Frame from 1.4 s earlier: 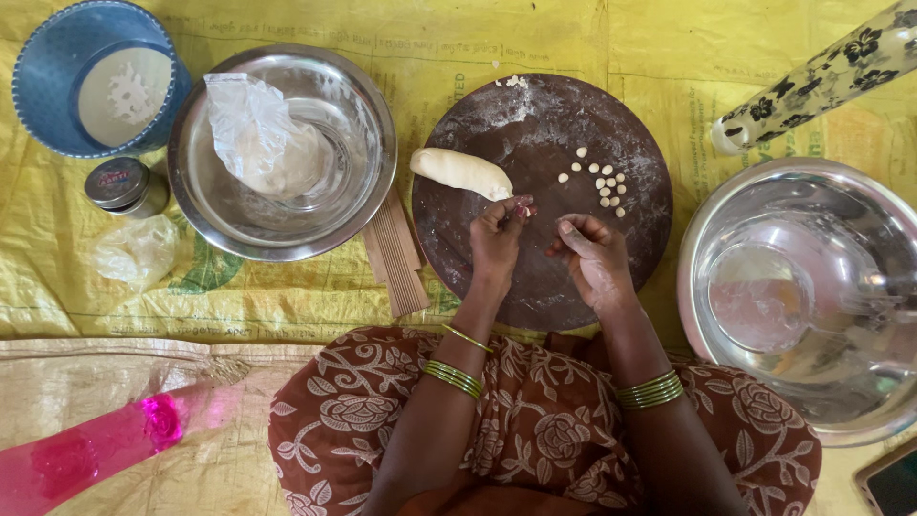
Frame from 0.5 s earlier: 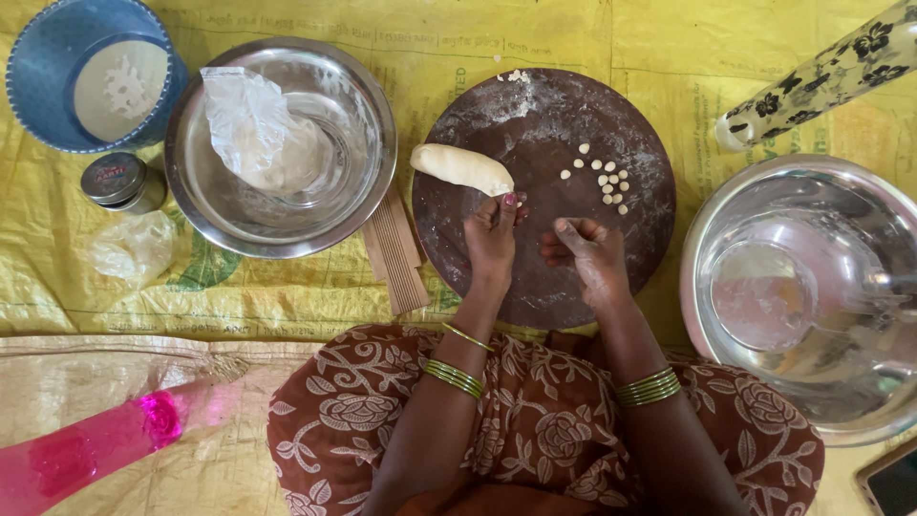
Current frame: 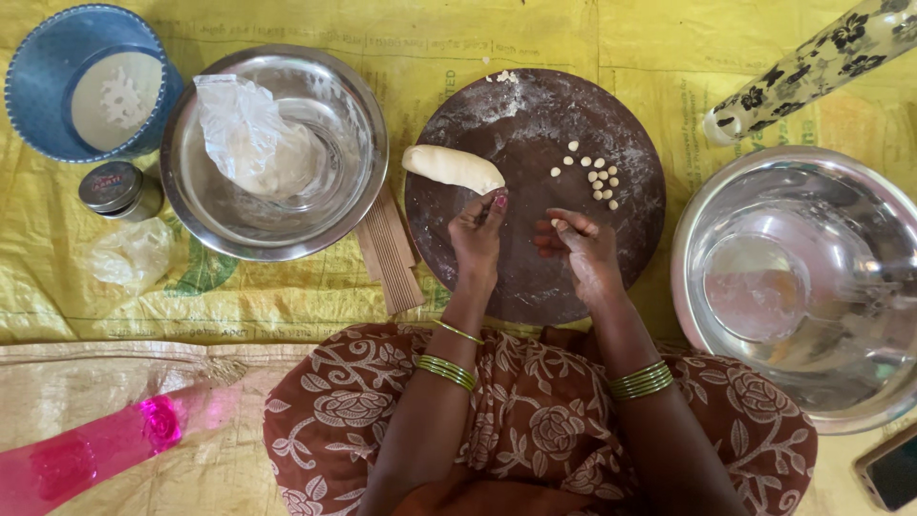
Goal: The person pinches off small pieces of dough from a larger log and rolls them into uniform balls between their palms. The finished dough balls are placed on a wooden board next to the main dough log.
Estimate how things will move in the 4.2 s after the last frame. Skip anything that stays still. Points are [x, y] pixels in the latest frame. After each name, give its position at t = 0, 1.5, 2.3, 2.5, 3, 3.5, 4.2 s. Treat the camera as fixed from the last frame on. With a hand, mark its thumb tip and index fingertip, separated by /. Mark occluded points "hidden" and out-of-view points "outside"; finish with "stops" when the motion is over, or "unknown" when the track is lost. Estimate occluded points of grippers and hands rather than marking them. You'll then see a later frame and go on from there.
small dough ball: [556, 222] [583, 192] stops
left hand: [503, 199]/[503, 190] [496, 203]/[487, 193] [484, 193]/[499, 191] [482, 195]/[497, 189] [471, 195]/[500, 200] [467, 193]/[494, 194] [463, 191]/[493, 189]
right hand: [558, 219]/[549, 213] [512, 193]/[514, 182] [506, 205]/[508, 200] [508, 213]/[512, 210] [556, 234]/[555, 216] [555, 231]/[550, 215] [557, 218]/[549, 216]

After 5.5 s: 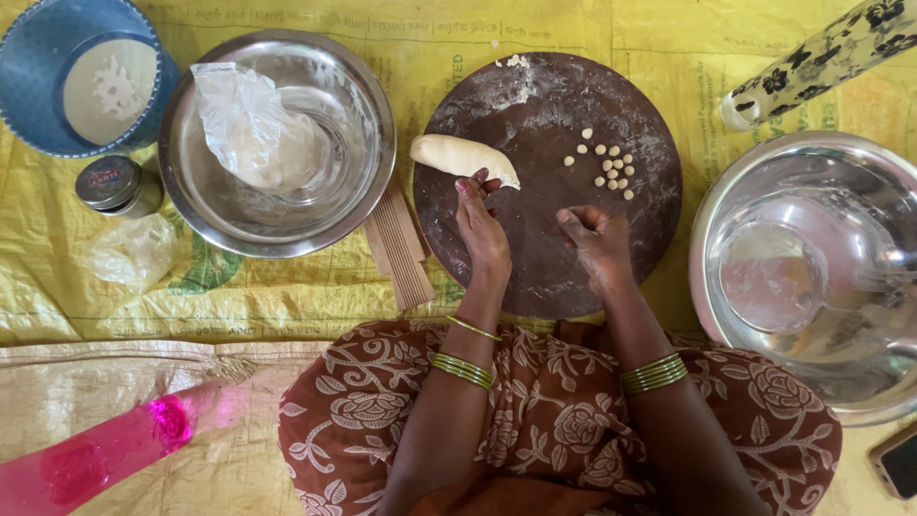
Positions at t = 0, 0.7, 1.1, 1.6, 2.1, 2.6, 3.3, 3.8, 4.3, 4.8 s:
small dough ball: [565, 216] [569, 213] [561, 221] [560, 224] [580, 157] stops
small dough ball: hidden hidden hidden hidden hidden hidden [538, 225] [578, 221] [571, 211] [560, 224]
left hand: [457, 181]/[485, 169] [456, 181]/[485, 169] [455, 182]/[485, 168] [455, 183]/[486, 169] [465, 179]/[488, 173] [485, 178]/[483, 179] [474, 183]/[487, 179] [473, 181]/[501, 178] stops
right hand: [560, 215]/[559, 217] [577, 204]/[563, 210] [562, 218]/[561, 214] [558, 221]/[562, 219] [540, 195]/[543, 176] [505, 194]/[513, 183] [536, 230]/[539, 227] [585, 217]/[573, 209] [574, 203]/[564, 214] [559, 220]/[555, 211]

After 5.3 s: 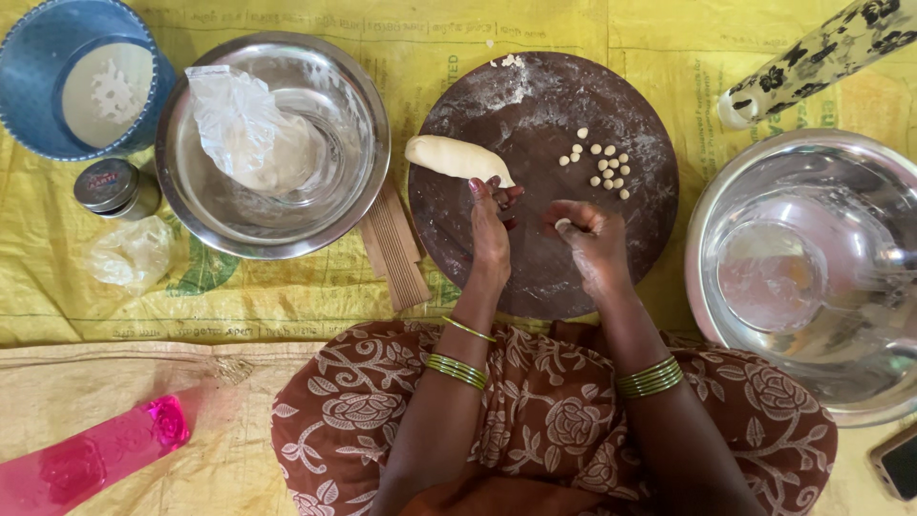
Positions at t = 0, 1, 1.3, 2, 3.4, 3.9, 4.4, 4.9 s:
small dough ball: [560, 224] [566, 204] [559, 208] [559, 213] [529, 233] [572, 219] [584, 192] [584, 192]
left hand: [470, 180]/[502, 177] [553, 209]/[558, 193] [550, 211]/[553, 197] [555, 210]/[562, 200] [516, 191]/[525, 195] [515, 194]/[511, 185] [527, 219]/[506, 208] [492, 200]/[496, 204]
right hand: [556, 222]/[553, 206] [580, 206]/[570, 196] [571, 207]/[563, 201] [565, 211]/[556, 213] [526, 235]/[522, 237] [582, 214]/[572, 212] [538, 238]/[527, 213] [529, 206]/[529, 193]

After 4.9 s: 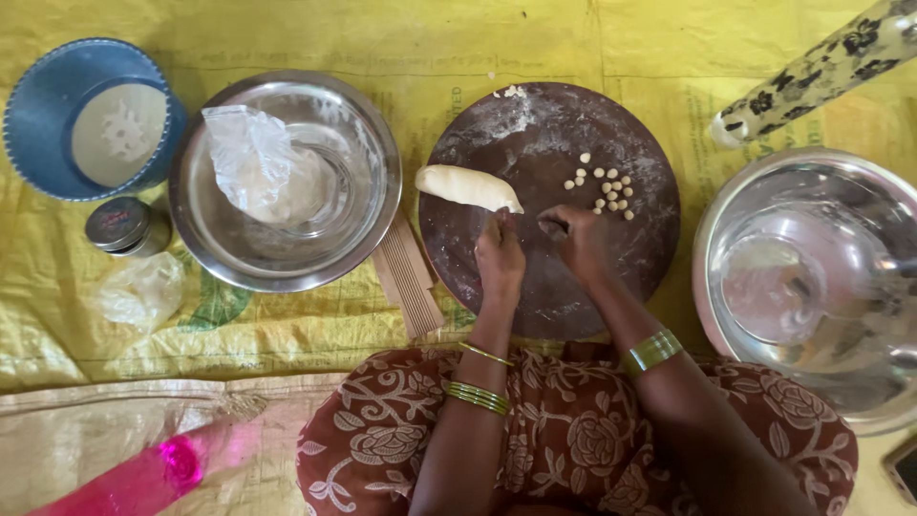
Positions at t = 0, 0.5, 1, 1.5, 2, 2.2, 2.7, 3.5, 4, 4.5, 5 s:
small dough ball: hidden hidden [558, 252] [547, 248] [549, 251] [550, 250] [566, 230] [564, 229] [550, 245] [568, 235] [568, 238]
left hand: [507, 221]/[510, 224] [495, 206]/[504, 211] [480, 208]/[495, 212] [491, 209]/[517, 216] [495, 205]/[523, 217] [497, 205]/[525, 214] [555, 223]/[562, 213] [563, 226]/[564, 225] [514, 216]/[514, 221] [530, 221]/[538, 209] [533, 224]/[540, 214]
right hand: [544, 226]/[543, 213] [518, 216]/[524, 217] [562, 255]/[555, 246] [547, 249]/[551, 252] [556, 263]/[540, 240] [546, 256]/[548, 243] [569, 235]/[559, 224] [574, 230]/[570, 210] [557, 246]/[564, 217] [566, 235]/[563, 227] [566, 234]/[556, 226]

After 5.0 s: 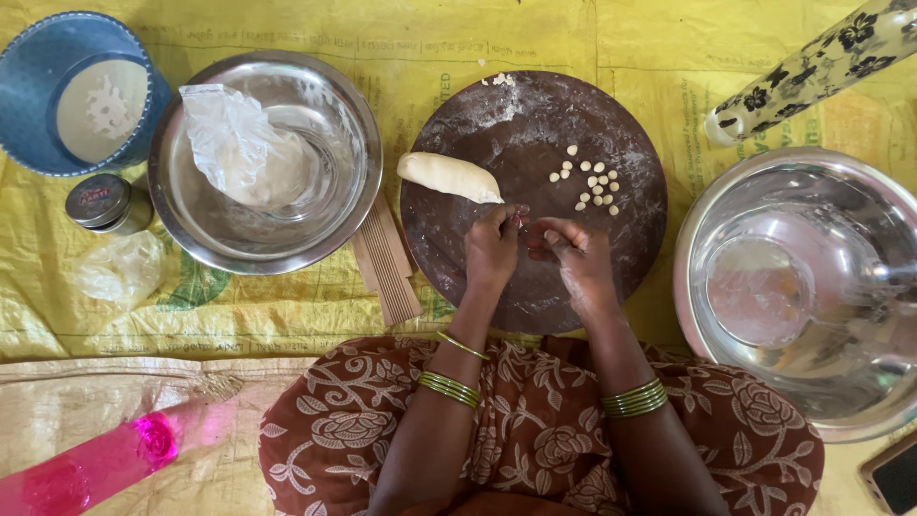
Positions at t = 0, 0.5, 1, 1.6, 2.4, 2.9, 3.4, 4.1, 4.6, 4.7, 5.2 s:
small dough ball: [549, 234] [550, 226] [570, 217] [547, 228] [549, 227] [535, 247] [577, 179] stops
left hand: [514, 219]/[521, 209] [515, 217]/[521, 207] [518, 213]/[518, 211] [520, 212]/[517, 210] [519, 212]/[518, 207] [519, 215]/[519, 211] [527, 214]/[520, 211] [497, 229]/[490, 220] [490, 211]/[489, 220] [486, 206]/[489, 216] [466, 198]/[484, 201]
right hand: [546, 230]/[537, 222] [551, 225]/[545, 217] [565, 211]/[552, 233] [545, 227]/[546, 234] [556, 227]/[549, 220] [533, 251]/[535, 249] [578, 211]/[584, 203] [526, 240]/[524, 225] [502, 206]/[505, 191] [499, 206]/[505, 196] [516, 229]/[514, 224]

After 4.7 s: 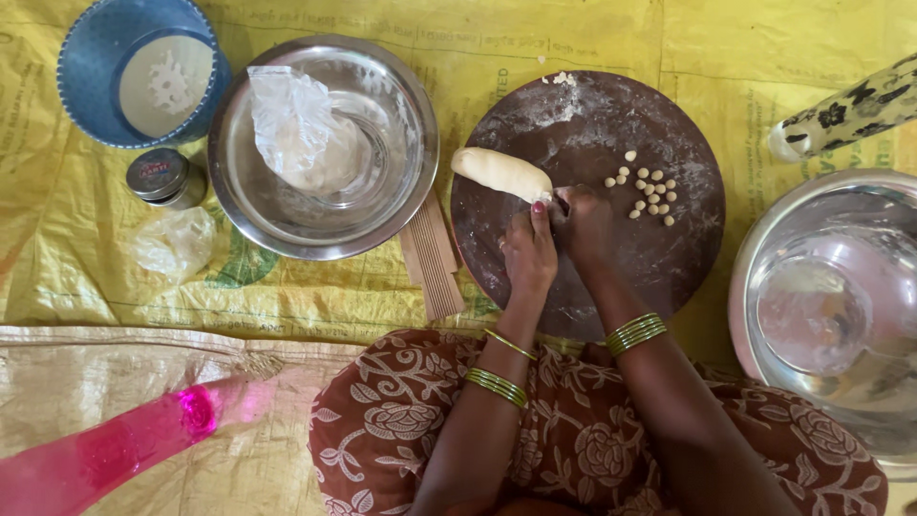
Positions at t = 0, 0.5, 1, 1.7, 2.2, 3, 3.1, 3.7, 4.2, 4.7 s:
small dough ball: hidden [557, 215] [617, 240] [609, 223] [600, 222] [586, 228] [588, 235] [581, 235] [574, 246] [583, 237]
left hand: [538, 203]/[537, 213] [521, 194]/[533, 198] [521, 197]/[539, 201] [603, 228]/[610, 212] [591, 223]/[597, 215] [580, 213]/[579, 213] [559, 208]/[563, 210] [574, 208]/[570, 206] stops
right hand: [549, 205]/[557, 194] [565, 229]/[563, 224] [622, 245]/[626, 226] [624, 220]/[620, 218] [616, 220]/[597, 218] [594, 230]/[584, 229] [591, 232]/[581, 231] [578, 233]/[569, 257] [574, 245]/[573, 241] [579, 236]/[578, 232]

